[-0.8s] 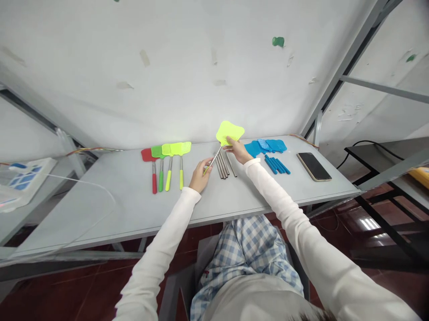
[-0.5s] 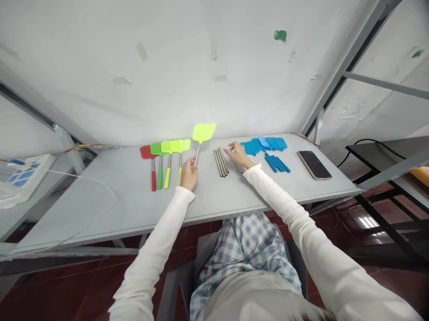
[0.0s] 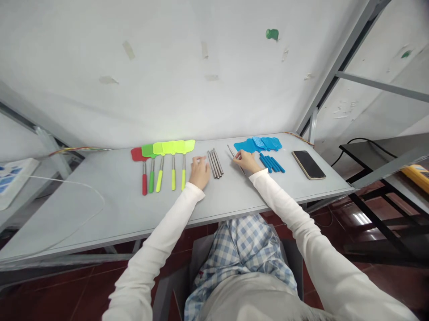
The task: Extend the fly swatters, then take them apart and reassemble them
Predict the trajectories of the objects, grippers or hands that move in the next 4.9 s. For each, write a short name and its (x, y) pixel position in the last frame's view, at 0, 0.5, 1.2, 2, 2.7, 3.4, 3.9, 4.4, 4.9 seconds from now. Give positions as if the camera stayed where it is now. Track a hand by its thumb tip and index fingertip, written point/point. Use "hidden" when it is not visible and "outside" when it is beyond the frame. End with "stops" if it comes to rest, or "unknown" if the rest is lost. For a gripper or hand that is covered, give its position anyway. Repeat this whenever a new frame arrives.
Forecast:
telescopic metal rod: hidden (226, 156) (220, 154) (221, 153) (205, 142) (222, 149) (221, 150) (223, 150) (228, 151)
telescopic metal rod: (237, 160) (237, 158) (237, 154) (237, 154) (237, 154) (235, 152) (228, 157) stops
blue swatter handle: hidden (259, 156) (249, 160) (241, 157) (208, 164) (208, 160) (205, 163) (205, 162) (214, 161)
blue fly swatter head: (244, 146) (244, 146) (244, 146) (244, 146) (241, 148) (240, 151) (240, 152) (245, 141) (249, 131)
left hand: (208, 164)/(207, 157) (229, 152)/(226, 154) (217, 151)/(218, 152) (225, 152)/(224, 152) (207, 141)/(212, 138) (216, 157)/(219, 152) (215, 157)/(217, 152) (216, 157)/(219, 152) (221, 158)/(224, 153)
right hand: (235, 159)/(236, 158) (254, 156)/(253, 155) (249, 161)/(247, 160) (242, 156)/(238, 155) (238, 157)/(245, 149) (237, 155)/(236, 149) (237, 159)/(246, 149) (246, 145)/(248, 147) (250, 137)/(255, 139)

